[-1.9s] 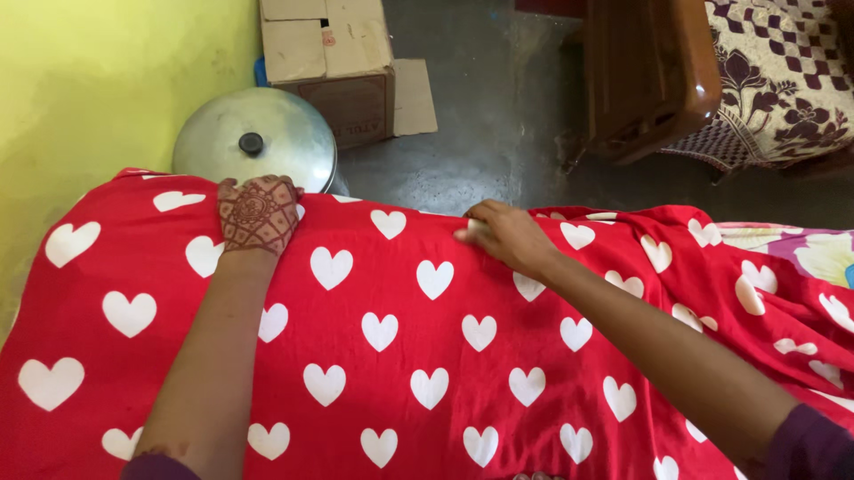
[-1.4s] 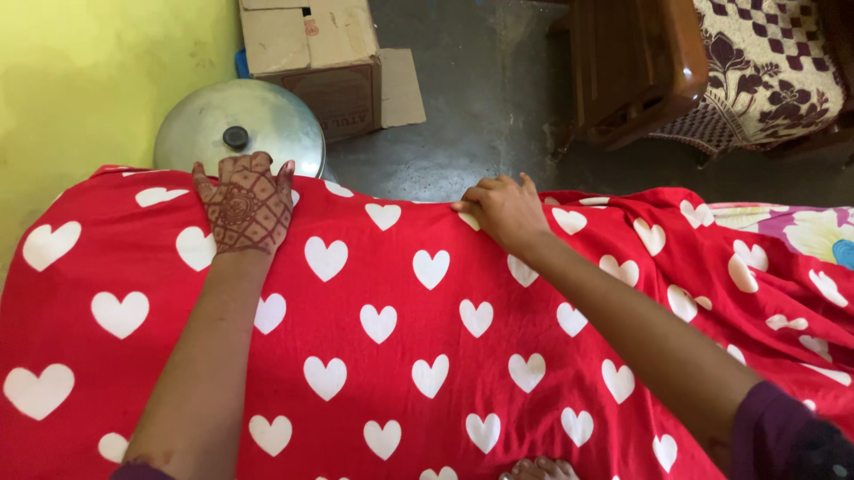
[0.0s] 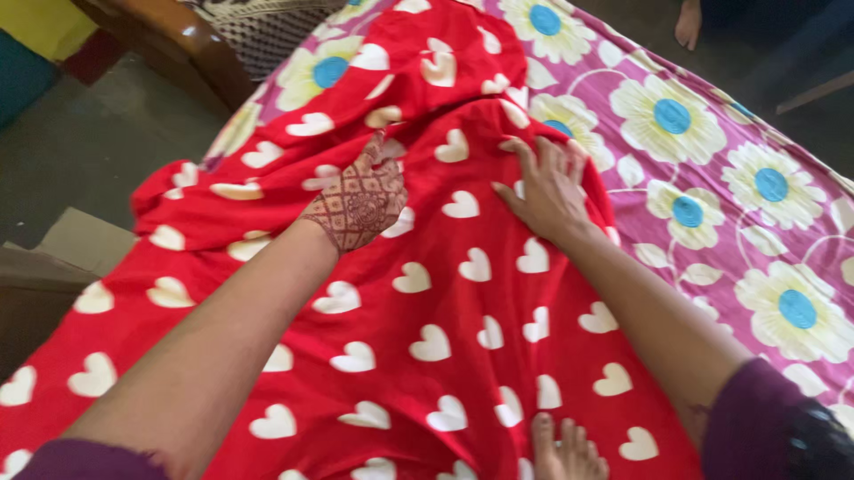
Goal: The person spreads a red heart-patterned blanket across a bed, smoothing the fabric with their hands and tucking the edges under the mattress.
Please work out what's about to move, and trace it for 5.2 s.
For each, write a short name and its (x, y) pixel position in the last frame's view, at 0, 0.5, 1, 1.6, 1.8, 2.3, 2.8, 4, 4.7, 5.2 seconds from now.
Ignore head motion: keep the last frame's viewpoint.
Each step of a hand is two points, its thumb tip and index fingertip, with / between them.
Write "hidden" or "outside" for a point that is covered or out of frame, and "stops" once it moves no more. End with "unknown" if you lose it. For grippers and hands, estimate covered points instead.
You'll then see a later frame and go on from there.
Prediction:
red blanket with white hearts: (414, 300) (436, 268) (472, 242) (467, 259) (468, 275) (509, 294) (529, 245) (556, 183) (515, 189) (488, 207)
left hand: (384, 204)/(382, 193) (456, 146)/(454, 132) (517, 129)/(532, 97) (486, 103)/(498, 91) (498, 100)/(500, 91) (466, 44)/(453, 21) outside outside (493, 114)/(491, 74) (320, 115)/(282, 66)
right hand: (498, 190)/(520, 140) (500, 158)/(518, 135) (545, 147)/(560, 127) (605, 150)/(567, 181) (555, 187)/(542, 201) (675, 330)/(705, 328) (843, 170)/outside (757, 136)/(804, 133) (615, 115)/(638, 73) (375, 145)/(382, 93)

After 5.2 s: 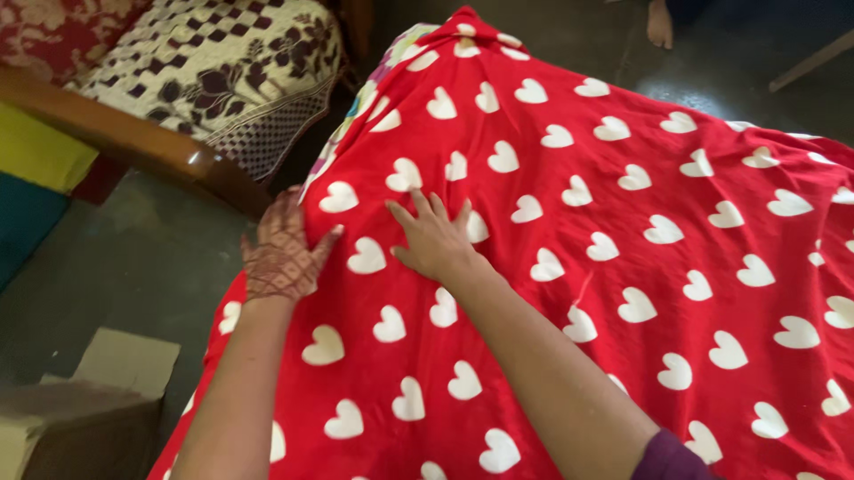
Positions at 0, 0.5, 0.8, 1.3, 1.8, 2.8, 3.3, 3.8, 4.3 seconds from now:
red blanket with white hearts: (527, 293) (493, 312) (499, 309) (481, 304) (492, 299) (529, 233) (517, 234) (507, 222) (503, 211)
left hand: (341, 236)/(295, 194) (277, 258)/(262, 241) (273, 327)/(242, 276) (123, 206)/(119, 213) (251, 216)/(202, 174) (368, 49)/(364, 57) (361, 53)/(348, 53) (389, 47)/(372, 39) unknown
right hand: (400, 253)/(397, 200) (408, 278)/(401, 230) (416, 279)/(408, 232) (415, 279)/(408, 232) (417, 278)/(411, 230) (545, 126)/(580, 88) (559, 116)/(583, 91) (574, 104)/(591, 93) (574, 100)/(591, 90)

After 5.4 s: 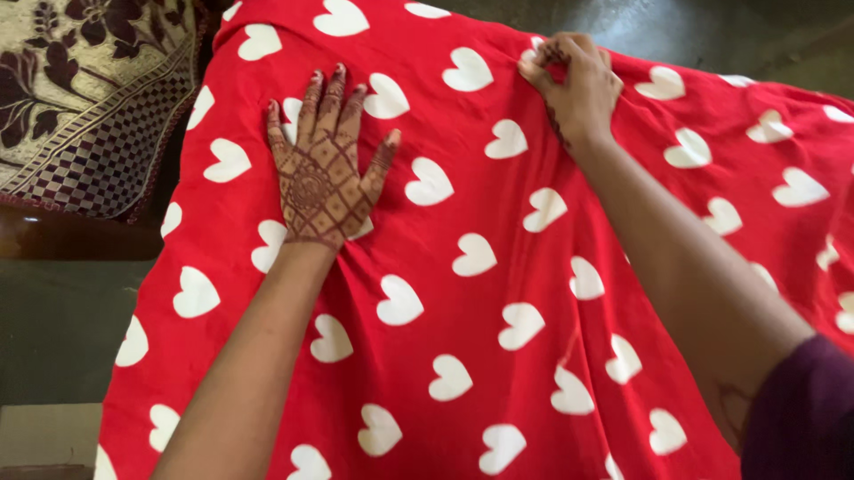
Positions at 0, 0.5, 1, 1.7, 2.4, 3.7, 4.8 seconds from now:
red blanket with white hearts: (474, 267) (536, 331) (635, 338) outside outside outside hidden
left hand: (397, 140)/(358, 82) (423, 208)/(392, 141) (580, 308)/(599, 246) outside outside outside unknown
right hand: (524, 65)/(547, 52) (568, 256)/(582, 206) (735, 245)/(782, 207) outside outside outside outside

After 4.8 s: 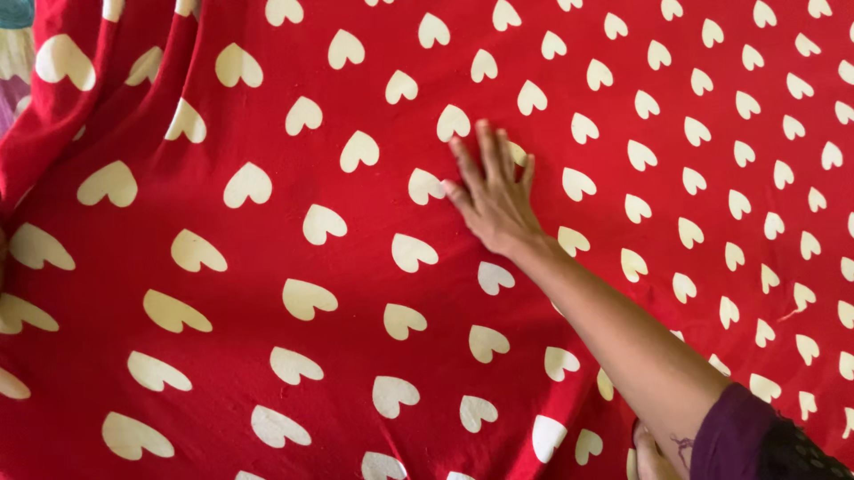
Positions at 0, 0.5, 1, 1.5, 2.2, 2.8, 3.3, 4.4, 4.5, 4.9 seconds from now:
red blanket with white hearts: hidden (459, 242) (455, 231) (468, 223) (414, 118) outside outside outside outside outside
right hand: (451, 181)/(462, 135) (343, 237)/(356, 182) (524, 220)/(538, 186) (324, 251)/(356, 190) (370, 64)/(383, 23) outside outside outside outside outside

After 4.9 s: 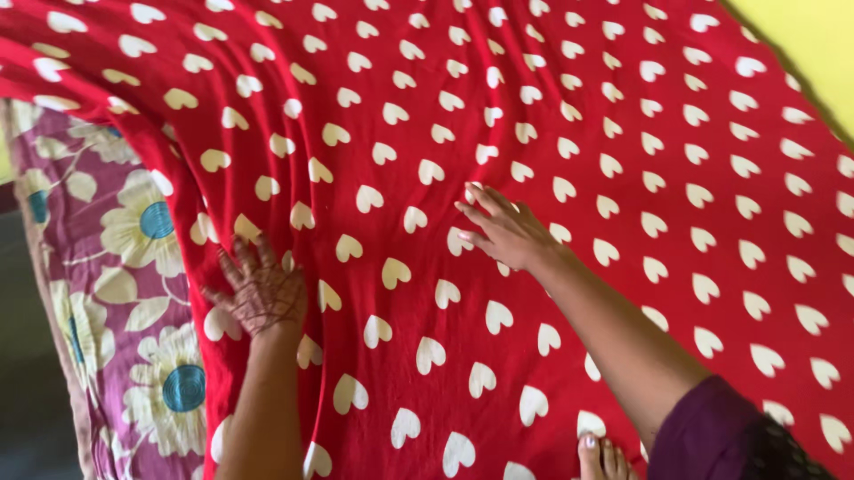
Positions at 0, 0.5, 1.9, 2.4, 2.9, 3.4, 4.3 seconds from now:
red blanket with white hearts: (494, 227) (485, 218) (420, 256) (437, 257) (435, 254) (437, 252) (443, 248)
left hand: (300, 260)/(260, 230) (199, 312)/(165, 323) (18, 375)/outside (80, 342)/(23, 351) (169, 361)/(160, 358) (142, 349)/(129, 337) (345, 330)/(317, 283)
right hand: (461, 237)/(458, 203) (479, 249)/(473, 212) (415, 241)/(419, 205) (420, 247)/(424, 210) (430, 252)/(429, 215) (449, 251)/(445, 206) (391, 311)/(377, 265)

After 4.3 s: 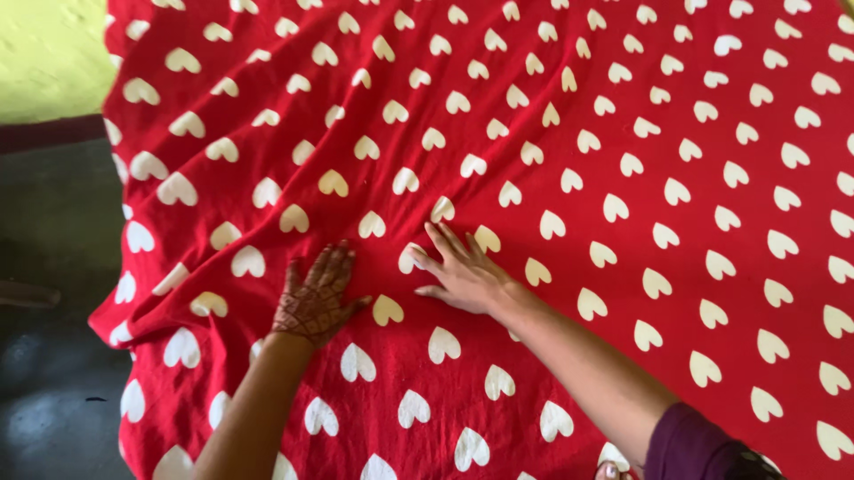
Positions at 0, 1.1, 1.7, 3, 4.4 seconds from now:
red blanket with white hearts: (480, 240) (529, 199) (459, 144) (384, 142) (346, 42)
left hand: (370, 300)/(353, 250) (329, 249)/(300, 194) (196, 205)/(157, 172) (163, 210)/(158, 185) (101, 113)/(67, 123)
right hand: (417, 291)/(412, 244) (539, 229)/(519, 181) (517, 204)/(536, 163) (375, 155)/(368, 109) (375, 49)/(388, 21)

